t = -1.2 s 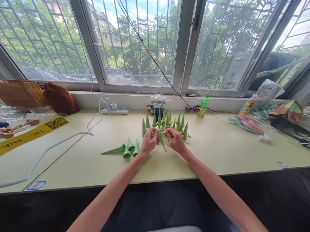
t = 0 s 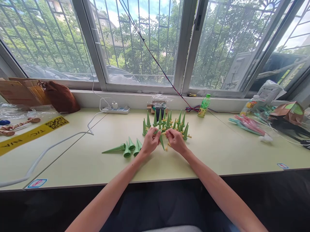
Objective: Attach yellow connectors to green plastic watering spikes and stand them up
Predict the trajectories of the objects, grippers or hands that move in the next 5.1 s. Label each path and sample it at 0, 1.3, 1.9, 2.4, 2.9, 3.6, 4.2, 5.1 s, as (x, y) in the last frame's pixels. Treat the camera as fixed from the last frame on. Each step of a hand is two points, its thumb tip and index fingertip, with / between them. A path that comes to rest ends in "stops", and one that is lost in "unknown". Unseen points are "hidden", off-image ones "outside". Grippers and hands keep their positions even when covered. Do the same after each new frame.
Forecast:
left hand: (162, 131)/(160, 135) (162, 131)/(160, 136) (165, 136)/(163, 136) (165, 138)/(163, 137) (165, 137)/(164, 137) (165, 134)/(162, 132) (161, 129)/(167, 146) (167, 137)/(164, 142)

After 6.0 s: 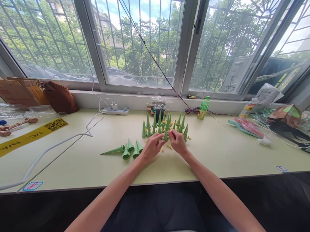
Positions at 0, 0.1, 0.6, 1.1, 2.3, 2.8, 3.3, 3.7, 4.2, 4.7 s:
left hand: (166, 141)/(167, 138) (166, 141)/(168, 136) (165, 138)/(164, 133) (164, 134)/(167, 148) (167, 141)/(162, 142) (163, 134)/(164, 144) (163, 133)/(167, 147) (165, 137)/(164, 146) (168, 142)/(164, 143) (167, 144)/(164, 141)

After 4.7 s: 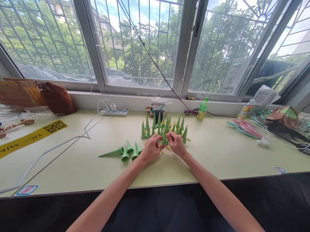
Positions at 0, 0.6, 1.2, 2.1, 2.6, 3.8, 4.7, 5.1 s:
left hand: (166, 145)/(164, 143) (165, 142)/(164, 139) (165, 140)/(165, 138) (162, 136)/(166, 147) (164, 137)/(160, 153) (166, 142)/(165, 140) (161, 134)/(165, 148) (164, 138)/(163, 146)

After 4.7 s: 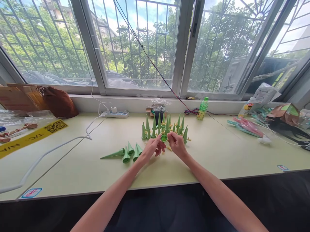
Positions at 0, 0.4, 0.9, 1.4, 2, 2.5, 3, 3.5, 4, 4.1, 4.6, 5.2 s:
left hand: (162, 134)/(166, 148) (164, 138)/(164, 147) (167, 143)/(167, 139) (166, 140)/(165, 133) (163, 136)/(164, 152) (163, 137)/(166, 148) (167, 141)/(161, 150) (168, 144)/(164, 145) (167, 143)/(165, 139) (167, 143)/(166, 139) (166, 141)/(166, 135) (166, 140)/(164, 134)

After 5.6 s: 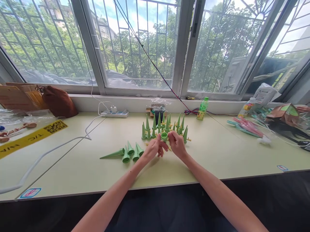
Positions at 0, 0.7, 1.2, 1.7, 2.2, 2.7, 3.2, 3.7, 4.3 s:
green plastic watering spike: (164, 137) (165, 139) (166, 140) (165, 139) (165, 140) (165, 137) (165, 138) (165, 140) (166, 143)
left hand: (162, 134)/(168, 150) (162, 135)/(170, 149) (167, 142)/(164, 149) (169, 146)/(167, 144) (167, 145)/(167, 143) (167, 142)/(166, 138) (164, 136)/(167, 150) (164, 137)/(166, 148) (168, 142)/(162, 146)

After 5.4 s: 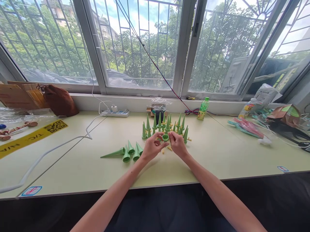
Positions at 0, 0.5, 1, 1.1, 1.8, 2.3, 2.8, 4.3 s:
left hand: (169, 143)/(165, 136) (160, 133)/(164, 150) (162, 135)/(167, 148) (162, 135)/(166, 148) (167, 141)/(163, 146) (167, 143)/(166, 142) (167, 143)/(167, 141) (167, 140)/(164, 137)

